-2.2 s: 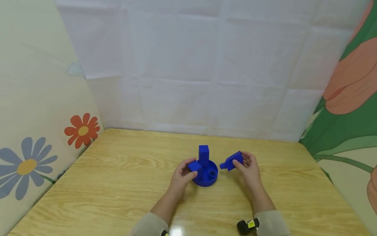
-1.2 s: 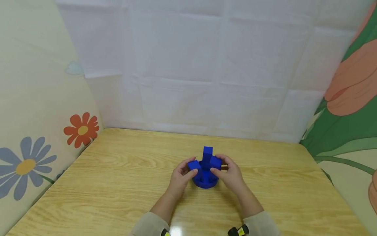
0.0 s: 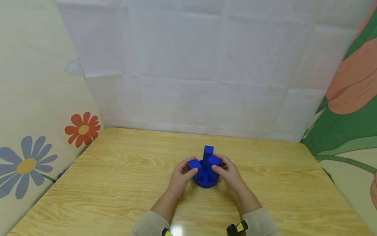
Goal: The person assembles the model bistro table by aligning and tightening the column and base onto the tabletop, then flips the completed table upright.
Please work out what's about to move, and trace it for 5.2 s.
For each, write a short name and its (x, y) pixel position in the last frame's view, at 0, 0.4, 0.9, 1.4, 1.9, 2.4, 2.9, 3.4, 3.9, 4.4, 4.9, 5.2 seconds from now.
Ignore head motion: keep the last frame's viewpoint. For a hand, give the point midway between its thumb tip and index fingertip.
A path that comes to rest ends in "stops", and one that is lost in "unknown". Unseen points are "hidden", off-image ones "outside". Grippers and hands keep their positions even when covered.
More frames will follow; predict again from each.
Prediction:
blue square table leg: (214, 165) (214, 165) (215, 165) (217, 166) (219, 168) (218, 169) (218, 171) (217, 172) (213, 171) (211, 170) (212, 169) (212, 167)
right hand: (201, 159) (201, 160) (207, 158) (208, 159) (209, 162) (212, 165) (207, 167) (209, 166) (203, 167) (199, 165) (201, 163) (200, 162)

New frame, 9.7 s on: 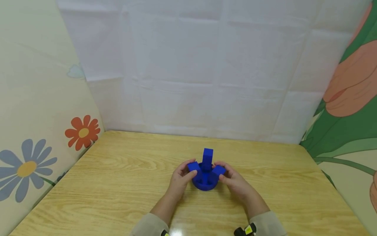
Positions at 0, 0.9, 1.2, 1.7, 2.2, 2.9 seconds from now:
blue round tabletop with two legs: (205, 178) (205, 178) (205, 179) (200, 172) (196, 166) (204, 159)
blue square table leg: (217, 173) (217, 173) (216, 174) (221, 171) (214, 174) (200, 182)
left hand: (184, 164) (184, 164) (184, 164) (183, 163) (185, 163) (188, 157)
right hand: (204, 166) (201, 173) (201, 175) (204, 171) (205, 166) (199, 156)

